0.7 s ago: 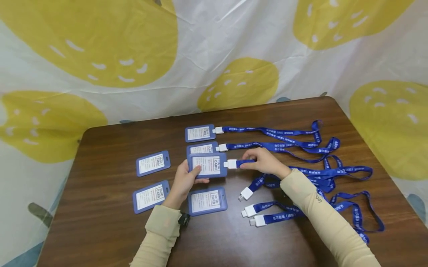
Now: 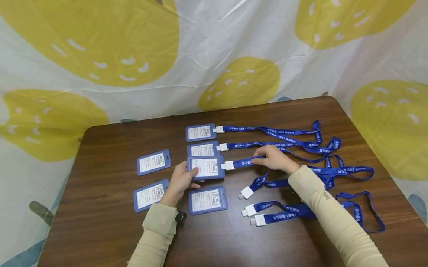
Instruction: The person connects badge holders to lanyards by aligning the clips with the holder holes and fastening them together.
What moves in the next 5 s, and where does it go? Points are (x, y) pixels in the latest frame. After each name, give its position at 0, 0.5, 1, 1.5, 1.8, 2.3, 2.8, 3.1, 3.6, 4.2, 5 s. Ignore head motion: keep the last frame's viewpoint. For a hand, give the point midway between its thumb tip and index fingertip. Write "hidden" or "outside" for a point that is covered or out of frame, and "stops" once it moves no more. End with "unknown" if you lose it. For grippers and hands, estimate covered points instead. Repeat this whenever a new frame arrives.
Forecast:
blue badge holder: (206, 168) (208, 170) (208, 171) (208, 176) stops
blue badge holder: (208, 200) (208, 200) (208, 200) (208, 200) (208, 200) (208, 200) (209, 199) (209, 199) (209, 199) (208, 199) (212, 181)
blue lanyard with white clip: (294, 166) (254, 162) (253, 161) (251, 162) (262, 160) stops
blue lanyard with white clip: (259, 182) (259, 182) (259, 182) (259, 182) (259, 182) (258, 184) (286, 183) stops
left hand: (196, 164) (193, 168) (190, 169) (193, 171) (199, 175) (200, 185) (206, 194) (208, 195) (206, 196) (208, 194) (208, 178)
right hand: (246, 160) (252, 158) (252, 156) (249, 154) (246, 161) (244, 181) (240, 187) (239, 188) (237, 189) (236, 184) (232, 173)

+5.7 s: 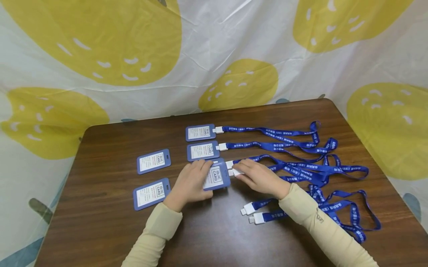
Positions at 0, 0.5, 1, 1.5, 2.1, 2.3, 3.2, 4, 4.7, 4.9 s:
blue badge holder: (212, 177) (212, 177) (214, 177) (215, 177) (214, 179) (214, 178) (209, 188) (207, 195) stops
blue lanyard with white clip: (287, 179) (287, 178) (286, 176) (285, 175) (285, 174) (285, 174) (252, 178) (259, 180) (261, 177) (261, 177)
left hand: (208, 173) (210, 173) (212, 173) (213, 174) (213, 175) (212, 175) (208, 184) (207, 193) (205, 188) (197, 181)
right hand: (230, 169) (229, 170) (230, 170) (229, 170) (228, 172) (228, 173) (244, 178) (256, 177) (249, 189) (246, 196)

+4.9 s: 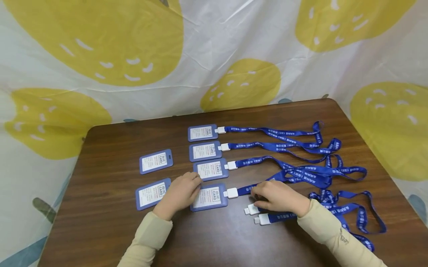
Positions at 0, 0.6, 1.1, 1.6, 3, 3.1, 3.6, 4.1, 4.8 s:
blue badge holder: (154, 194) (154, 194) (155, 193) (155, 193) (160, 176) (164, 174) (185, 170) (199, 169) (203, 169)
blue lanyard with white clip: (255, 208) (255, 208) (255, 202) (254, 193) (248, 175) (247, 172) (243, 167) stops
left hand: (199, 181) (170, 174) (155, 181) (149, 187) (155, 170) (158, 169) (178, 164) (190, 164) (194, 164)
right hand: (248, 197) (247, 204) (247, 200) (245, 192) (235, 175) (234, 173) (231, 168) (230, 166) (226, 166)

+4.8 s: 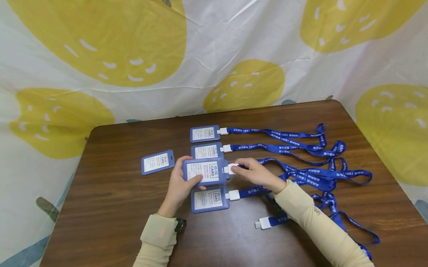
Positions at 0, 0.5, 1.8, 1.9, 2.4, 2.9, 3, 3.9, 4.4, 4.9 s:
blue badge holder: (204, 171) (206, 172) (207, 173) (207, 173) (195, 175) (183, 179) (180, 180) (167, 188) (164, 189) (163, 191)
blue lanyard with white clip: (243, 168) (243, 168) (241, 168) (240, 168) (244, 169) (248, 169) (248, 169) (250, 175) (252, 174) (247, 174)
left hand: (196, 165) (197, 165) (198, 167) (197, 167) (187, 169) (175, 172) (172, 173) (161, 179) (155, 183) (152, 186)
right hand: (228, 168) (228, 167) (228, 169) (227, 169) (237, 172) (254, 171) (256, 171) (289, 163) (299, 165) (293, 165)

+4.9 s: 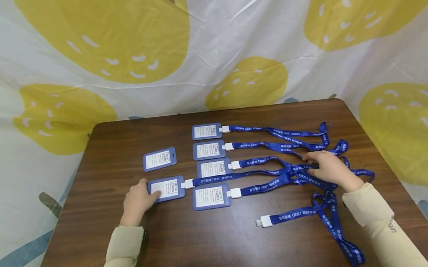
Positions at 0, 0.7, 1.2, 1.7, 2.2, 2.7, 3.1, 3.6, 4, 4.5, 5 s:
blue badge holder: (160, 159) (160, 159) (160, 159) (160, 159) (160, 160) (160, 160) (164, 157) (164, 150) (170, 146) (177, 145) (184, 146)
blue lanyard with white clip: (314, 211) (314, 211) (314, 202) (312, 194) (268, 183) (264, 171) (262, 160) (253, 152) (249, 149) (245, 147) (258, 172)
left hand: (154, 183) (152, 170) (155, 158) (154, 153) (153, 158) (152, 158) (156, 153) (156, 144) (161, 142) (167, 142) (174, 144)
right hand: (295, 164) (260, 217) (259, 213) (256, 199) (253, 185) (251, 172) (250, 160) (242, 150) (237, 147) (232, 145) (225, 143)

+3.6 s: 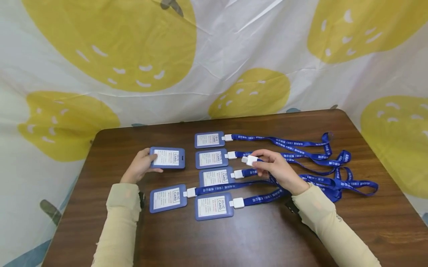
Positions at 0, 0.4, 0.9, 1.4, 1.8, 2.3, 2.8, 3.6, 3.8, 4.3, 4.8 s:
blue badge holder: (167, 157) (173, 153) (180, 152) (188, 154) (194, 156) (200, 157) (200, 157) (200, 158) (201, 159) stops
blue lanyard with white clip: (262, 162) (257, 159) (253, 156) (265, 181) (264, 183) (264, 185) (264, 185) (264, 186) stops
left hand: (158, 151) (164, 148) (170, 149) (177, 151) (183, 151) (187, 151) (187, 151) (188, 151) stops
right hand: (246, 158) (240, 155) (236, 153) (228, 150) (226, 149) (225, 149) (224, 151) (223, 153) stops

